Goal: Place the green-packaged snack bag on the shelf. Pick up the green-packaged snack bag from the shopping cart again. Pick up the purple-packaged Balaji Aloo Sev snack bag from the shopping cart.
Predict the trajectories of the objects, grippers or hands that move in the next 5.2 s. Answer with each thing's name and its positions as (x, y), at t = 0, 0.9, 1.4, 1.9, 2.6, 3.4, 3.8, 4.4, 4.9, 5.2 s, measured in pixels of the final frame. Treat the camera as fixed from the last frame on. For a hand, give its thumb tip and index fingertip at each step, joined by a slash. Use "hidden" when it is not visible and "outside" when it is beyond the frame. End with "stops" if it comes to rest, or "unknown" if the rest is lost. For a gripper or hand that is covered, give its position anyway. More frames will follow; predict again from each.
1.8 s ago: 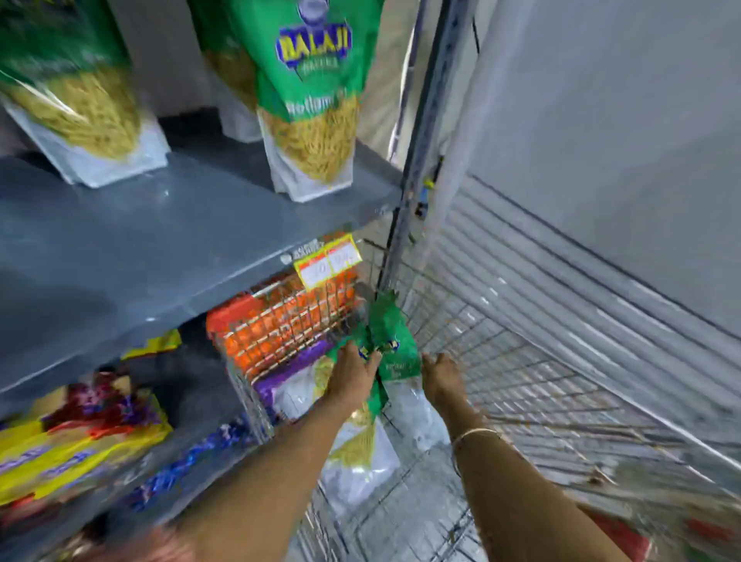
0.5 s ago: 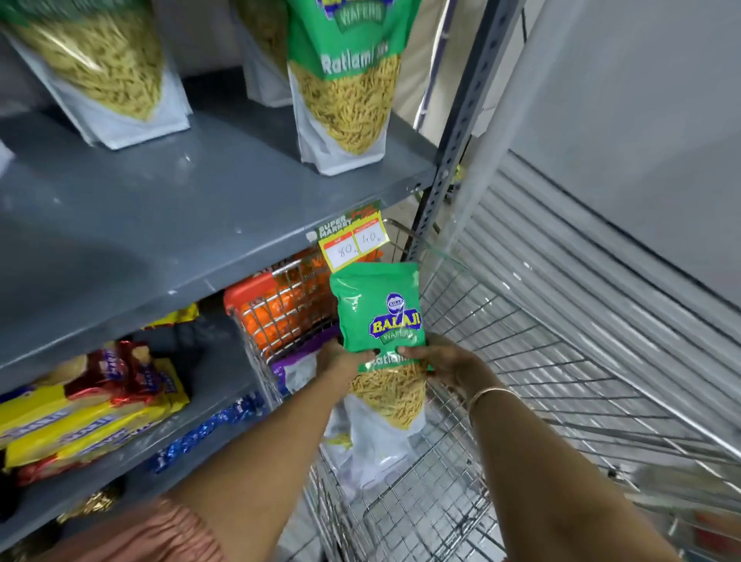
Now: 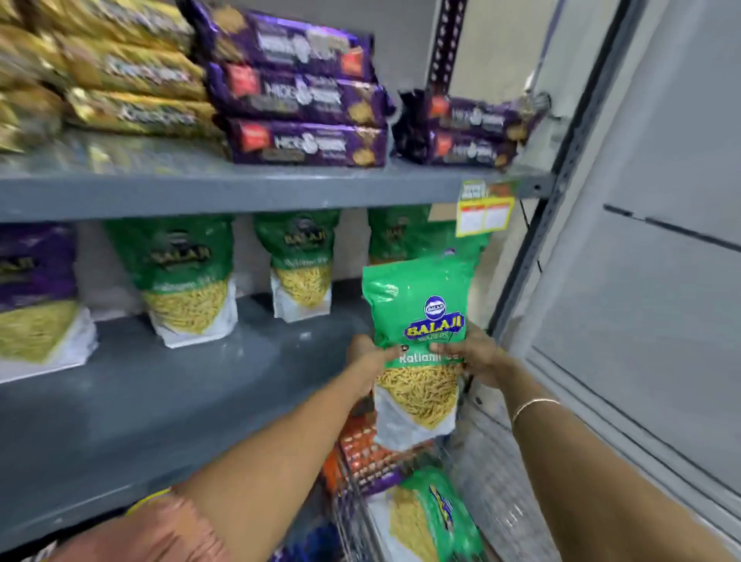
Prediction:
green Balaji Ratlami Sev bag: (418, 350) (327, 295) stops
green Balaji Ratlami Sev bag: (423, 521) (423, 521) (422, 520) (436, 512) (354, 369) (202, 322) (194, 328) stops
purple Balaji Aloo Sev bag: (386, 482) (386, 482) (386, 482) (386, 482) (386, 482) (386, 482) (386, 482) (436, 515) (490, 474) (447, 451)
left hand: (402, 353)/(385, 346) (399, 406)/(388, 399) (416, 489)/(400, 484) (446, 498)/(430, 497) (326, 370)/(328, 349) (222, 372)/(183, 360) unknown
right hand: (430, 356)/(428, 334) (426, 392)/(427, 391) (430, 516)/(431, 522) (450, 510)/(448, 504) (367, 368)/(365, 348) (289, 367)/(290, 355) (441, 476)/(447, 473) (415, 551)/(427, 552) (468, 495)/(468, 478) (447, 420)/(447, 398)

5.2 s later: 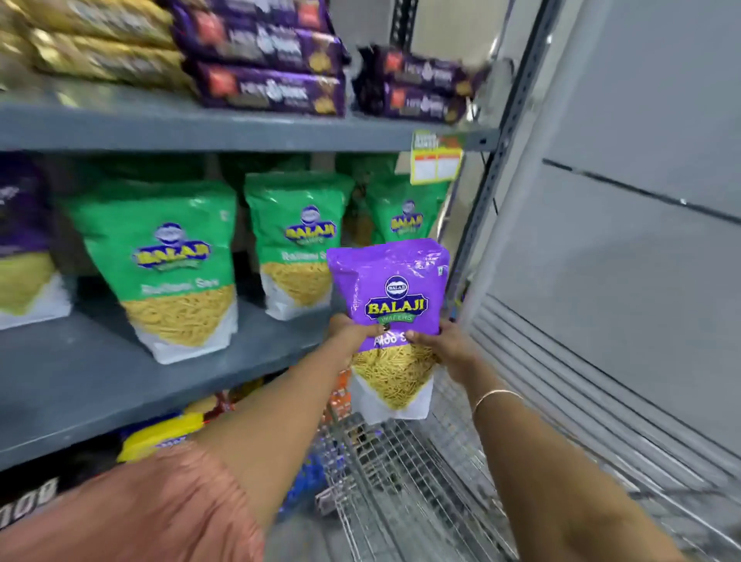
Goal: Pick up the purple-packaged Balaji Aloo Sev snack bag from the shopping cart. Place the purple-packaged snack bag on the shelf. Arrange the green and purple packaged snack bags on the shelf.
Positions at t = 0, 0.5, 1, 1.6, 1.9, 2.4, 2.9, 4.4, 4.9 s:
green Balaji Ratlami Sev bag: (296, 245) (296, 245) (296, 245) (296, 245) (296, 245) (296, 245) (296, 245) (304, 251) (323, 255)
green Balaji Ratlami Sev bag: (173, 273) (173, 273) (173, 273) (173, 273) (173, 273) (173, 273) (199, 279) (180, 279) (180, 279)
purple Balaji Aloo Sev bag: (394, 330) (131, 313) outside outside (16, 313) outside outside stops
left hand: (386, 334)/(372, 324) (89, 316)/(84, 299) outside outside outside outside (177, 326)/(136, 309) (288, 320)/(269, 296) (316, 308)/(291, 300)
right hand: (408, 344)/(409, 329) (140, 324)/(155, 299) outside/(31, 238) outside outside/(70, 265) outside/(66, 296) (150, 179)/(164, 161) (315, 284)/(340, 270) (327, 291)/(341, 269)

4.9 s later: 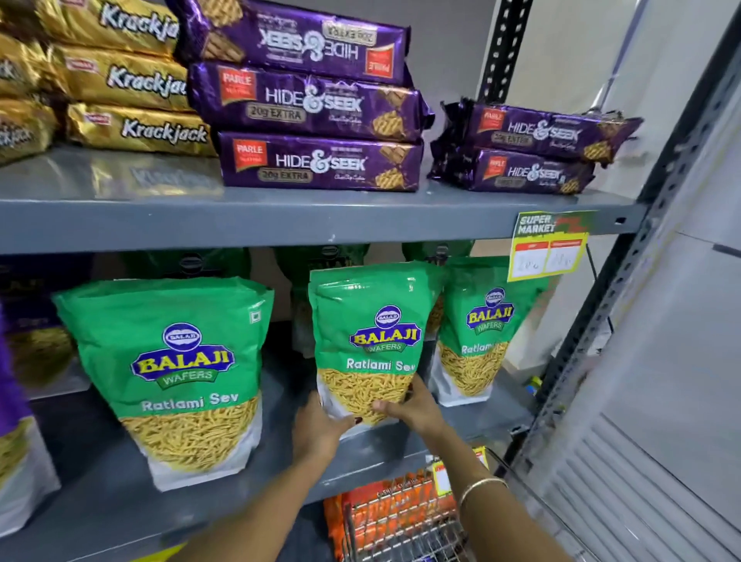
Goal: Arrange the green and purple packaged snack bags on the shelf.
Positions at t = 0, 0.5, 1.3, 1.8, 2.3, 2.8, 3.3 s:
green Balaji Ratlami Sev bag: (185, 385) (185, 385) (185, 385) (185, 385) (201, 374) stops
purple Balaji Aloo Sev bag: (14, 429) (14, 429) (14, 429) (14, 429) (14, 429) (14, 429) (1, 392)
left hand: (357, 419)/(328, 399) (369, 416)/(331, 392) (352, 420)/(324, 398) (306, 481)/(281, 440) (173, 465)/(159, 443) outside outside
right hand: (372, 400)/(395, 366) (376, 274)/(378, 264) (385, 418)/(394, 399) (319, 447)/(335, 436) (220, 457)/(251, 421) (30, 525)/(87, 460) outside/(53, 438)

